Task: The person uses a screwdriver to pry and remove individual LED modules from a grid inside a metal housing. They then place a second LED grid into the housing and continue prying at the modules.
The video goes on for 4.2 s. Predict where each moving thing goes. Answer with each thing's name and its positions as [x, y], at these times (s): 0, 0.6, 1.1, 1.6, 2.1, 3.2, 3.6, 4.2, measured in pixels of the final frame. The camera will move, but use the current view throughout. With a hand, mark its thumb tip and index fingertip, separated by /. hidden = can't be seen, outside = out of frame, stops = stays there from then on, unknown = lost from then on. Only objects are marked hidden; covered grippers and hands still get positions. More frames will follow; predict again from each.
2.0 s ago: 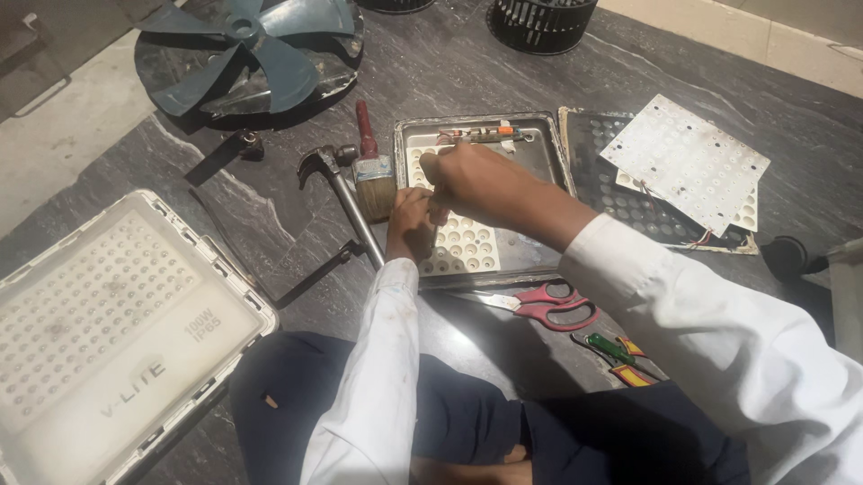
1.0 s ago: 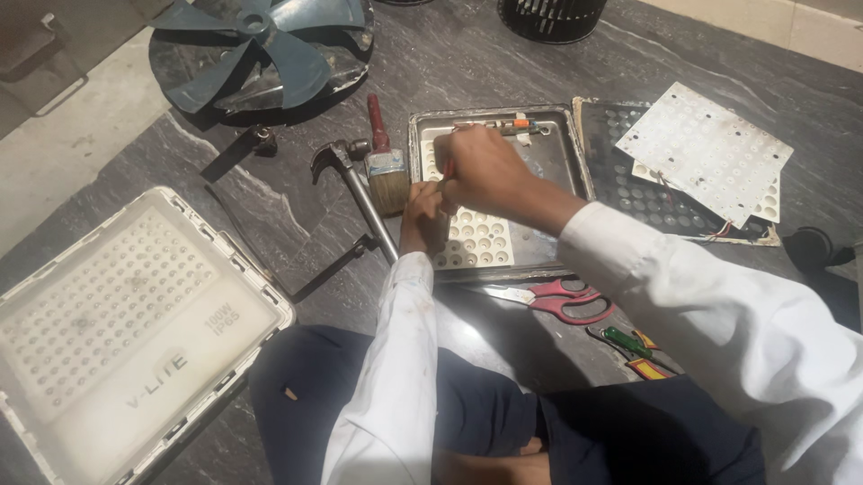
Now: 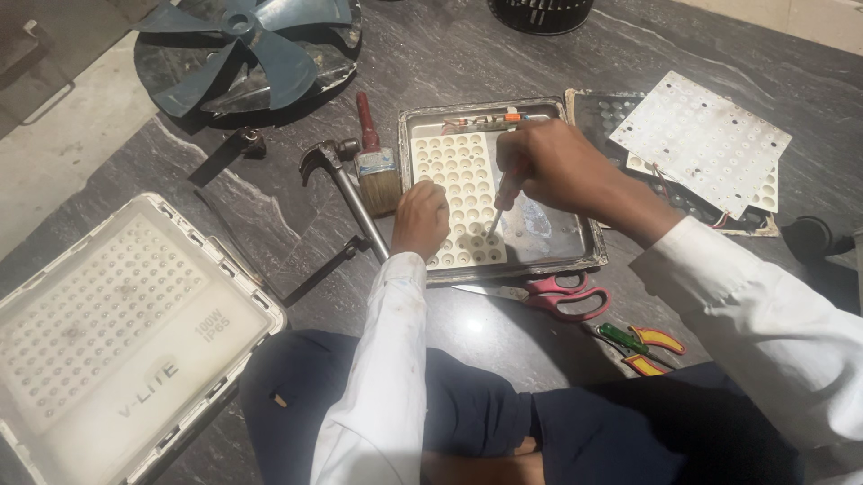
left hand: [440, 204]/[438, 209] [441, 211]/[442, 207] [440, 211]/[443, 207] [459, 224]/[462, 198] [473, 227]/[472, 194] stops
right hand: [534, 176]/[517, 175] [518, 187]/[517, 184] [497, 170]/[516, 155] [495, 180]/[500, 174] [495, 178]/[492, 173] [510, 172]/[512, 168] [509, 198]/[523, 177] [513, 187]/[494, 195]

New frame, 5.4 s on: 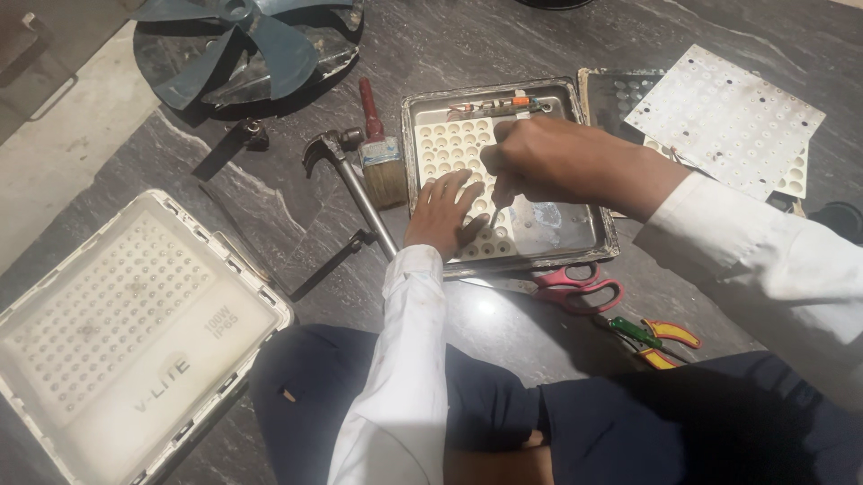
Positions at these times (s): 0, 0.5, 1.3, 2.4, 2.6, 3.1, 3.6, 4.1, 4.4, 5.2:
red-handled screwdriver: [502, 197] [515, 192] [659, 153] [580, 137] [560, 137] [557, 145] [558, 155] [554, 162] [544, 156] [469, 121]
left hand: [485, 218]/[479, 183] [481, 215]/[469, 180] [560, 215]/[564, 186] [544, 186]/[522, 166] [520, 183]/[511, 181] [518, 189]/[510, 192] [519, 194]/[510, 197] [521, 199]/[511, 201] [514, 195]/[513, 197] [448, 170]/[450, 169]
right hand: [513, 188]/[510, 184] [540, 180]/[529, 169] [672, 141]/[680, 142] [611, 116]/[598, 99] [588, 119]/[581, 107] [603, 123]/[579, 109] [585, 145]/[574, 126] [577, 142]/[572, 137] [552, 145]/[563, 132] [481, 103]/[491, 89]

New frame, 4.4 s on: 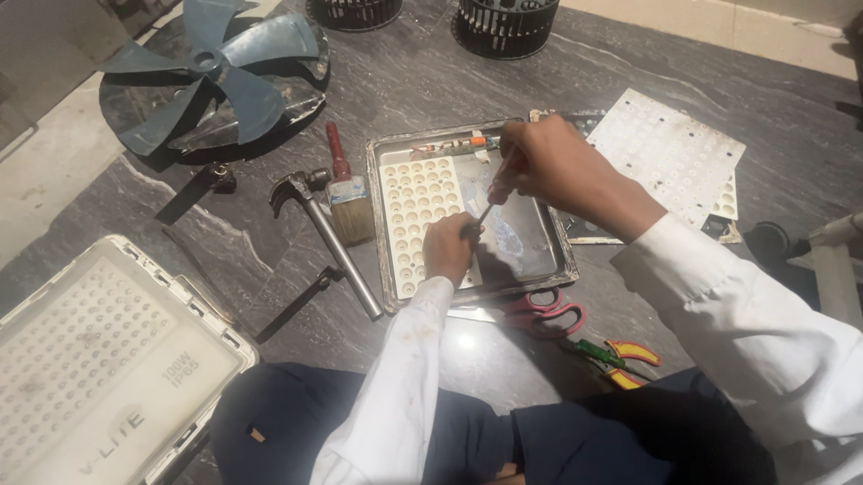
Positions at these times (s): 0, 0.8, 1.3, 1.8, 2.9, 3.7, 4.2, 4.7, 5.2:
red-handled screwdriver: [499, 190] [429, 159] [436, 167] [434, 167] [416, 158] [407, 145] [407, 148] [398, 150] [394, 149]
left hand: [478, 228]/[477, 229] [415, 205]/[416, 204] [416, 205]/[416, 204] [416, 209]/[416, 206] [398, 199]/[404, 191] [400, 206]/[402, 203] [400, 206]/[401, 189] [400, 207]/[401, 189] [407, 209]/[391, 183]
right hand: [506, 180]/[514, 167] [439, 143]/[447, 131] [442, 154]/[448, 141] [435, 164]/[439, 130] [438, 143]/[421, 130] [394, 132]/[399, 114] [404, 131]/[405, 122] [398, 148]/[403, 125] [388, 147]/[374, 115]

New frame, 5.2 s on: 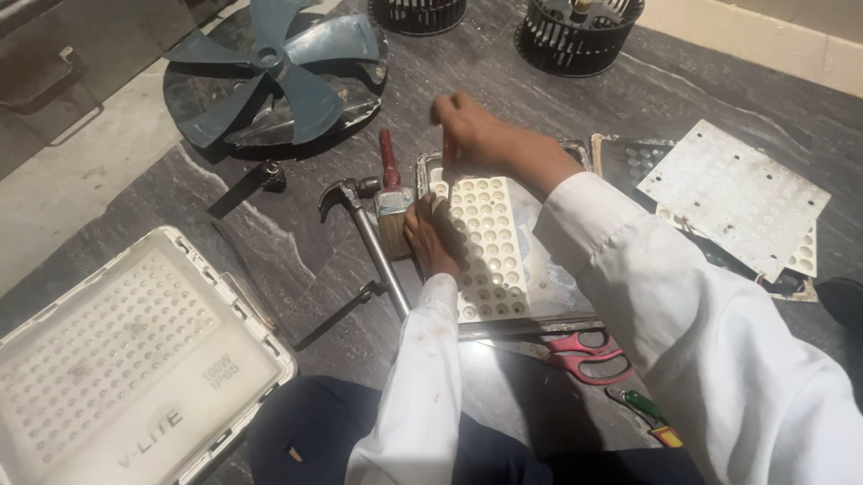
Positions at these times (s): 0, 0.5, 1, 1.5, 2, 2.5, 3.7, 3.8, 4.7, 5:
left hand: [451, 224]/[439, 196] [448, 214]/[449, 207] [451, 227]/[443, 208] [448, 221]/[441, 205] [449, 210]/[440, 194] [451, 212]/[444, 197] [442, 217]/[427, 197] [452, 214]/[442, 198] [442, 221]/[432, 200] [456, 241]/[439, 210]
right hand: [446, 164]/[435, 129] [458, 151]/[474, 145] [446, 157]/[449, 116] [441, 164]/[431, 128] [421, 142]/[427, 141] [429, 153]/[412, 126] [442, 150]/[453, 131] [431, 173]/[433, 145] [447, 155]/[466, 137] [454, 161]/[451, 132]

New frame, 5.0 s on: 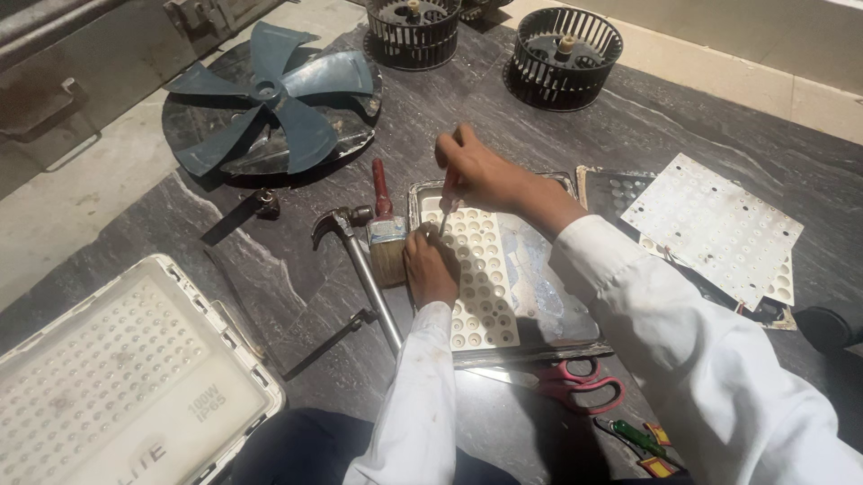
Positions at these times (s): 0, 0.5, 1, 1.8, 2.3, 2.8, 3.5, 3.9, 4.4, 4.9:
red-handled screwdriver: [448, 198] [448, 199] [454, 197] [451, 197] [472, 196] [449, 197] [444, 194] [453, 194] [460, 200] [451, 196]
left hand: [447, 268]/[430, 237] [454, 258]/[426, 226] [439, 248]/[435, 230] [439, 252]/[436, 244] [444, 242]/[436, 227] [442, 243]/[425, 229] [449, 242]/[432, 230] [438, 244]/[428, 226] [447, 247]/[441, 236] [453, 248]/[424, 231]
right hand: [444, 193]/[441, 165] [443, 203]/[465, 169] [450, 201]/[457, 166] [442, 183]/[466, 167] [484, 185]/[490, 159] [444, 187]/[457, 179] [438, 175]/[446, 172] [449, 196]/[461, 176] [459, 205]/[473, 184] [451, 194]/[458, 177]

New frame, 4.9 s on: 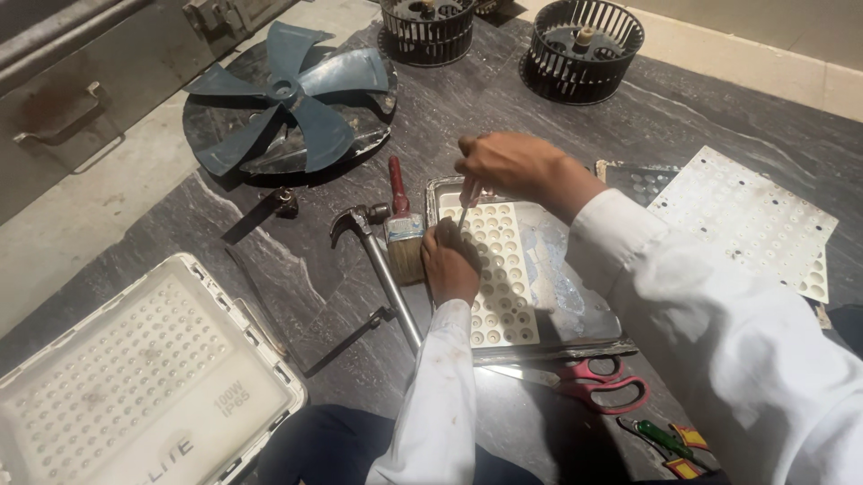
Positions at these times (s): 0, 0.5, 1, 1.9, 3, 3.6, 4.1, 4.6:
red-handled screwdriver: [469, 193] [469, 196] [465, 194] [486, 193] [581, 228] [571, 232] stops
left hand: [470, 245]/[441, 229] [466, 240]/[450, 242] [468, 237]/[439, 220] [455, 248]/[456, 221] [511, 261]/[491, 222] [522, 258]/[486, 221] [520, 262]/[484, 218] [515, 259]/[503, 240]
right hand: [470, 191]/[476, 173] [462, 197]/[481, 177] [466, 194]/[469, 168] [481, 203]/[507, 166] [580, 238]/[600, 256] [567, 251]/[565, 256] [573, 242]/[571, 245] [573, 243]/[573, 247]

